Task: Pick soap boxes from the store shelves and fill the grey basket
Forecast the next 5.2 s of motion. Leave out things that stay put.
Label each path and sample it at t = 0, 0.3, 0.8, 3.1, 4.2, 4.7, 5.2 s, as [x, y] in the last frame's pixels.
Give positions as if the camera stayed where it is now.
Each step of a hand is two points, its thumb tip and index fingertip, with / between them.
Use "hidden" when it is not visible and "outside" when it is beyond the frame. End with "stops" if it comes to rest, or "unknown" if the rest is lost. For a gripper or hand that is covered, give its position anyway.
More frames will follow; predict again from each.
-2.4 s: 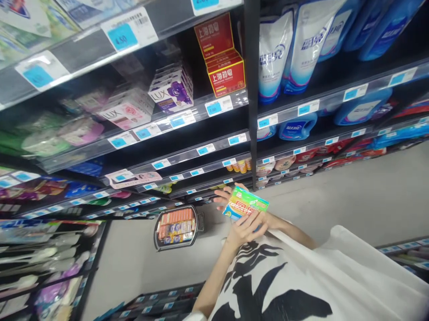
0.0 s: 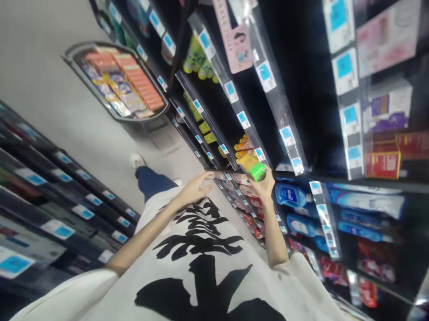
green and yellow soap pack: [252, 166] [270, 144] [272, 149] hidden hidden hidden hidden
left hand: [213, 185]/[214, 174] [167, 187]/[168, 185] [166, 183]/[168, 181] [137, 168]/[143, 166] [113, 113]/[111, 117] [83, 80]/[86, 89] [79, 75]/[74, 80]
right hand: [249, 176]/[260, 165] [265, 151]/[280, 144] [271, 157]/[281, 149] [272, 135]/[274, 134] [166, 85]/[162, 82] [148, 75]/[152, 79] [136, 83]/[158, 91]

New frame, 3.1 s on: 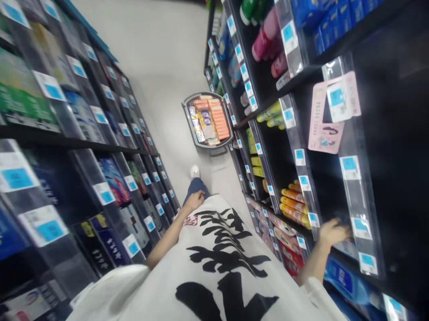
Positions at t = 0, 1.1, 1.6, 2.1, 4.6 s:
left hand: [201, 197]/[205, 195] [200, 157]/[198, 159] [193, 136]/[191, 139] [189, 127]/[185, 128] unknown
right hand: [337, 217]/[338, 212] [241, 141]/[238, 138] [230, 131]/[230, 131] [218, 130]/[229, 134] [207, 115]/[207, 118]

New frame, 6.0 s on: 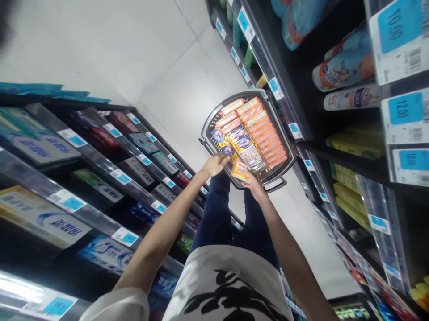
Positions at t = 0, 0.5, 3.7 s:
orange soap bar pack: [241, 173] [253, 186] hidden
orange soap bar pack: [227, 119] [227, 121] outside
left hand: [229, 158]/[229, 158] [229, 134]/[226, 126] outside
right hand: [246, 171]/[245, 170] [255, 184]/[251, 186] unknown

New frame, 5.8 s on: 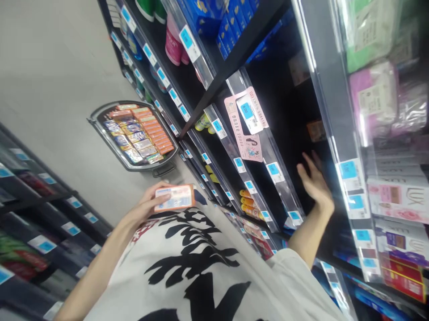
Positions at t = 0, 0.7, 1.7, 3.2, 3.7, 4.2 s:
orange soap bar pack: [174, 197] [224, 205] [216, 204] hidden [307, 128] hidden
left hand: [173, 196]/[172, 190] [216, 207]/[220, 195] [224, 226]/[222, 210] [190, 199]/[196, 201] [193, 198]/[199, 200] [194, 203]/[201, 201]
right hand: [290, 171]/[295, 159] [230, 202]/[228, 204] [224, 201]/[217, 186] unknown

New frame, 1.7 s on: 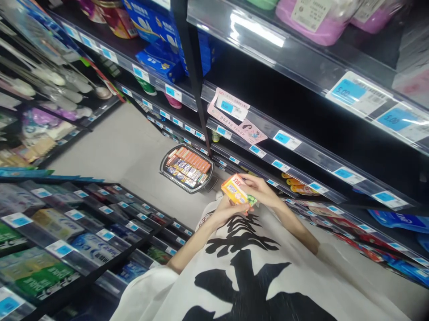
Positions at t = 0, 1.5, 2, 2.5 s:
orange soap bar pack: [239, 192] hidden [277, 82] hidden
left hand: [251, 207]/[250, 196] [221, 196]/[229, 196] [224, 195]/[230, 194] [228, 198]/[234, 195]

